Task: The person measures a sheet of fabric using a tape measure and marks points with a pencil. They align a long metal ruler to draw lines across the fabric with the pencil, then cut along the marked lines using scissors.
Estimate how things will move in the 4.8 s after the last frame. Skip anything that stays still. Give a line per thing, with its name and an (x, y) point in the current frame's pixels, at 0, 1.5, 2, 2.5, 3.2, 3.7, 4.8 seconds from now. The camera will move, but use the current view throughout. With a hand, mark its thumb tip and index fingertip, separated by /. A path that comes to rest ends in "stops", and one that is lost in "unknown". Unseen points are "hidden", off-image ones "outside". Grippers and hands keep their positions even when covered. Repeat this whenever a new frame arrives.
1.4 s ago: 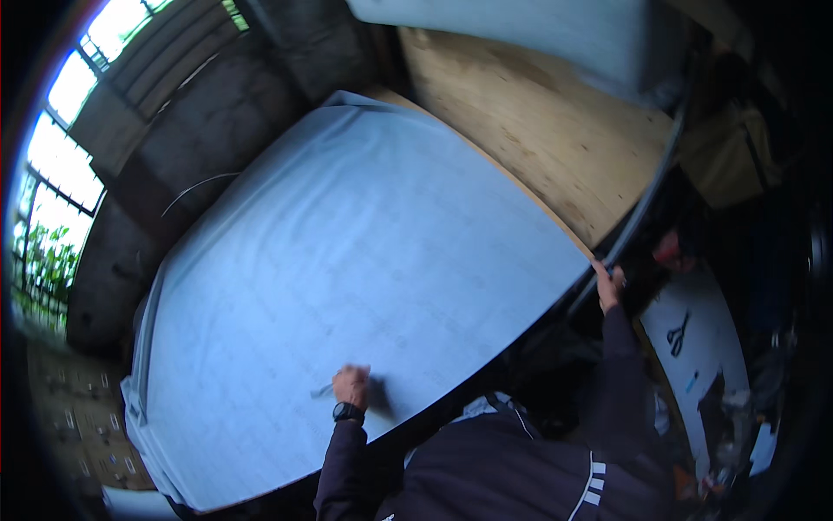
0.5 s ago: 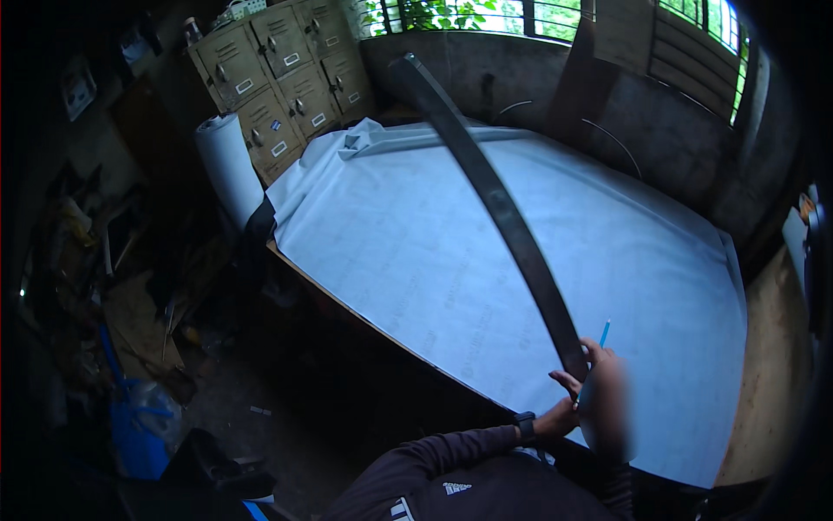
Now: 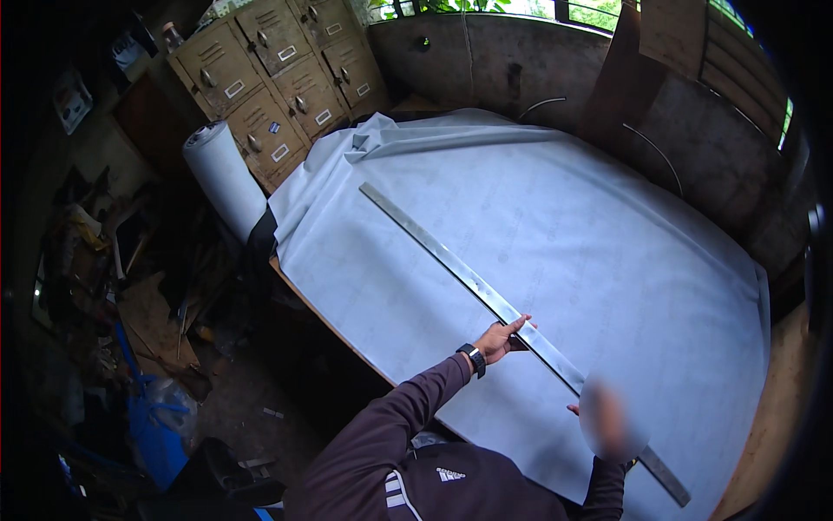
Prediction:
long metal ruler: (531, 336) (539, 216) (529, 212) (531, 211) (593, 247) stops
blue pencil: hidden (651, 279) (660, 278) (660, 279) (630, 265) stops
left hand: (522, 316)/(531, 318) (512, 206)/(506, 189) (500, 196)/(489, 183) (498, 192)/(489, 182) (481, 191)/(476, 183) stops
right hand: (575, 408)/(594, 388) (642, 279)/(654, 269) (644, 280)/(657, 272) (646, 278)/(657, 269) (625, 270)/(629, 264) stops

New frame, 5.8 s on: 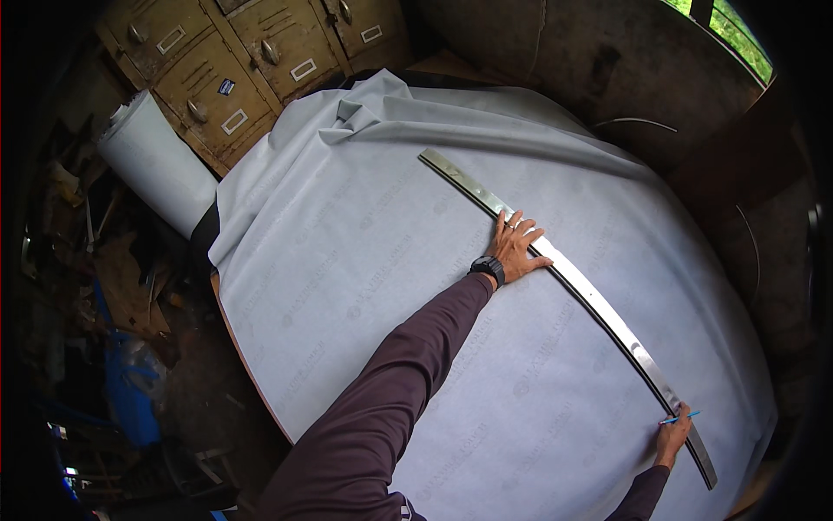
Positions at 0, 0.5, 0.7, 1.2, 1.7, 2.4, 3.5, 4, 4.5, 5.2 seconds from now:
long metal ruler: (583, 288) (584, 288) (586, 291) (583, 291) (564, 271) (581, 291) (620, 339) (643, 359) (656, 384) (667, 397)
blue pencil: (679, 417) (680, 416) (680, 417) (659, 395) (446, 220) hidden (654, 493) (638, 510) (671, 414) outside
left hand: (551, 265)/(540, 230) (550, 262)/(539, 230) (548, 244)/(537, 222) (546, 252)/(529, 236) (551, 257)/(544, 235) (544, 255)/(533, 232) (532, 240)/(521, 226) (643, 344)/(638, 337) (627, 340)/(622, 323) (623, 355)/(632, 334)
right hand: (672, 422)/(684, 404) (672, 421)/(684, 403) (672, 421)/(683, 404) (657, 382)/(651, 375) (438, 220)/(443, 207) (494, 237)/(496, 242) (657, 488)/(649, 489) (641, 510)/(639, 501) (676, 420)/(672, 413) outside

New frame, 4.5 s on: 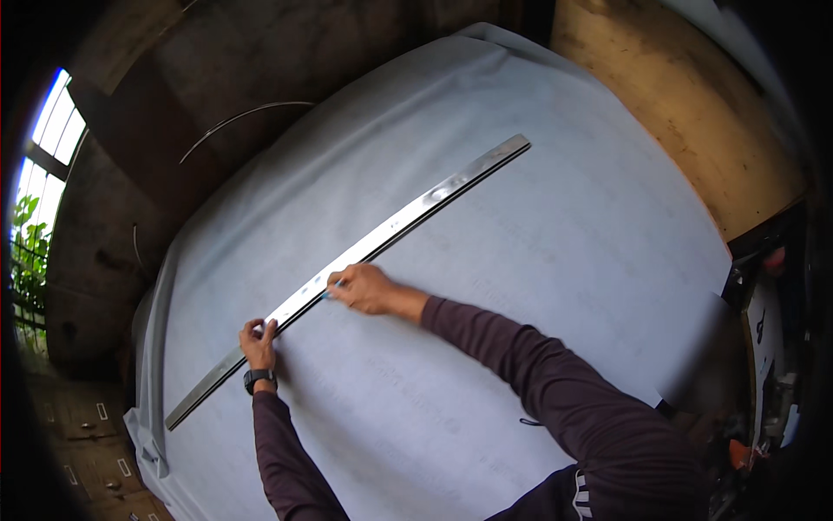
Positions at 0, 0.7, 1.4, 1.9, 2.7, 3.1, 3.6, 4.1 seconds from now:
long metal ruler: (349, 260) (369, 242) (460, 172) (403, 219) (392, 225) (390, 224) (428, 204) (443, 195)
blue pencil: (333, 288) (577, 235) (578, 238) (561, 180) (533, 111) (533, 111) (536, 115) (541, 118)
left hand: (274, 322)/(262, 322) (288, 325)/(269, 314) (435, 206)/(416, 192) (384, 254)/(350, 245) (361, 260)/(323, 263) (360, 259)/(323, 263) (321, 286)/(310, 279) (311, 294)/(301, 286)
right hand: (339, 281)/(340, 278) (573, 246)/(574, 232) (573, 257)/(574, 238) (545, 139)/(534, 117) (540, 133)/(531, 114) (540, 133)/(531, 114) (549, 132)/(537, 117) (548, 138)/(539, 124)

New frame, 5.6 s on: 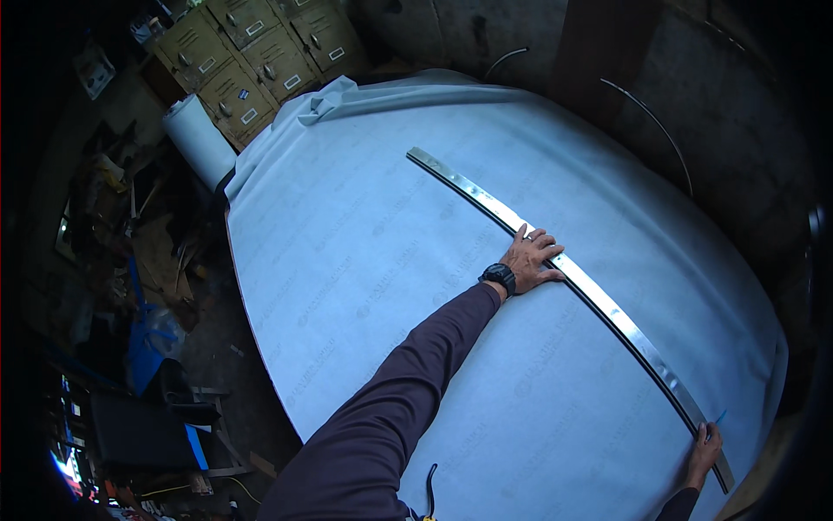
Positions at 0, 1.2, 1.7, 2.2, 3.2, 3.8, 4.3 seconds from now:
long metal ruler: (592, 294) (620, 330) (637, 355) (636, 356) (327, 442) (334, 371) (529, 351)
blue pencil: (717, 422) (658, 402) (711, 458) outside (385, 474) outside (481, 509)
left hand: (564, 279)/(561, 248) (616, 321)/(610, 296) (601, 307)/(598, 291) (591, 329)/(597, 304) (319, 456)/(331, 430) (313, 395)/(311, 380) (386, 481)/(400, 477)
right hand: (705, 426)/(711, 426) (661, 407)/(658, 394) (716, 456)/(708, 450) outside (362, 505)/(365, 491) outside (426, 499)/(462, 499)

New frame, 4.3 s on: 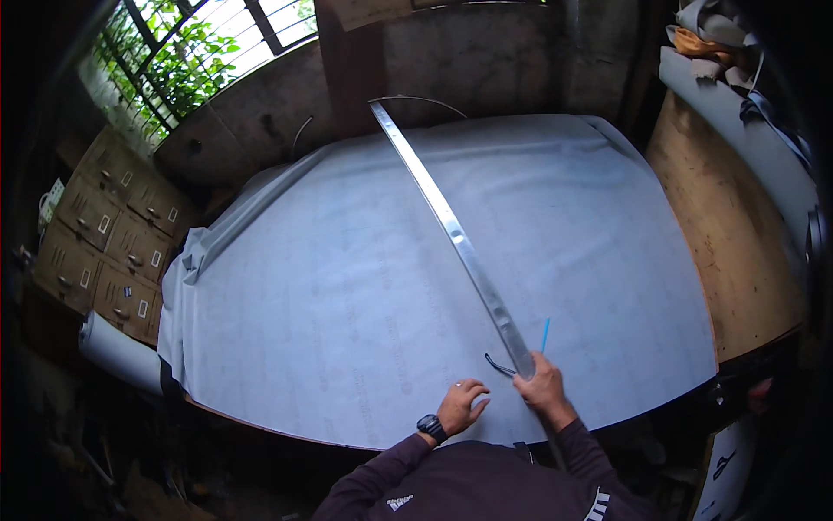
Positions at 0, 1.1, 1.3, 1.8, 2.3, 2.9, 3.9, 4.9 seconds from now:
long metal ruler: (466, 254) (502, 196) stops
blue pencil: (544, 340) (482, 370) (479, 407) (541, 415) (601, 418) hidden (523, 441) hidden
black and yellow tape measure: hidden (450, 413) (445, 431) (403, 436) (363, 438) (413, 407) (428, 429) (381, 423)
left hand: (490, 402)/(492, 388) (448, 397)/(453, 390) (457, 434)/(450, 413) (296, 446)/(295, 438) (364, 419)/(363, 412) (420, 407)/(418, 401) (435, 415)/(431, 410) (381, 428)/(380, 418)
right hand: (518, 373)/(531, 351) (467, 388)/(466, 391) (454, 431)/(455, 432) (550, 438)/(545, 442) (589, 412)/(593, 401) (467, 457)/(457, 452) (519, 437)/(523, 437) (571, 407)/(593, 412)

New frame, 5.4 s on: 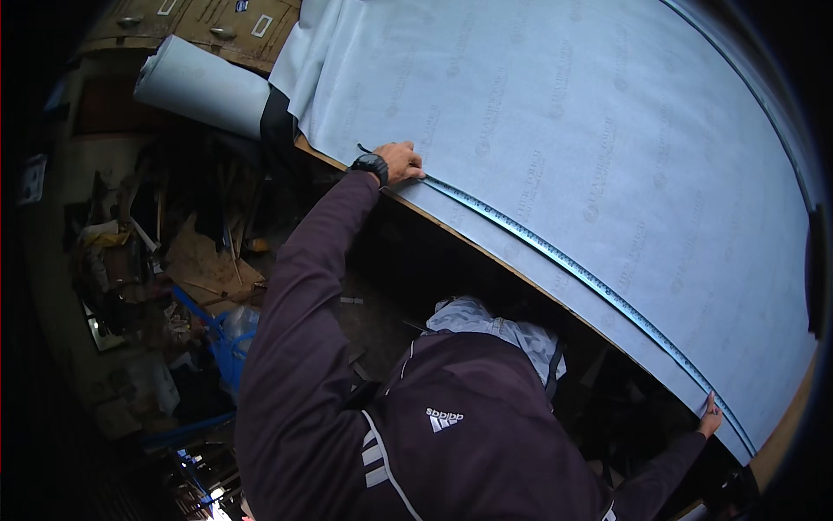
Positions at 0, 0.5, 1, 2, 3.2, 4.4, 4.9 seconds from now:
blue pencil: hidden hidden (524, 185) (528, 193) (354, 175) (358, 149) (363, 169)
black and yellow tape measure: (409, 169) (413, 171) (434, 172) (318, 130) (334, 127) stops
left hand: (424, 176)/(415, 170) (429, 177)/(420, 167) (436, 166)/(436, 164) (326, 132)/(322, 129) (337, 129)/(336, 120) stops
right hand: (712, 392)/(710, 406) (724, 386)/(727, 384) (514, 176)/(526, 164) (523, 185)/(531, 173) (349, 161)/(357, 159) (343, 140)/(348, 143) (354, 164)/(362, 169)

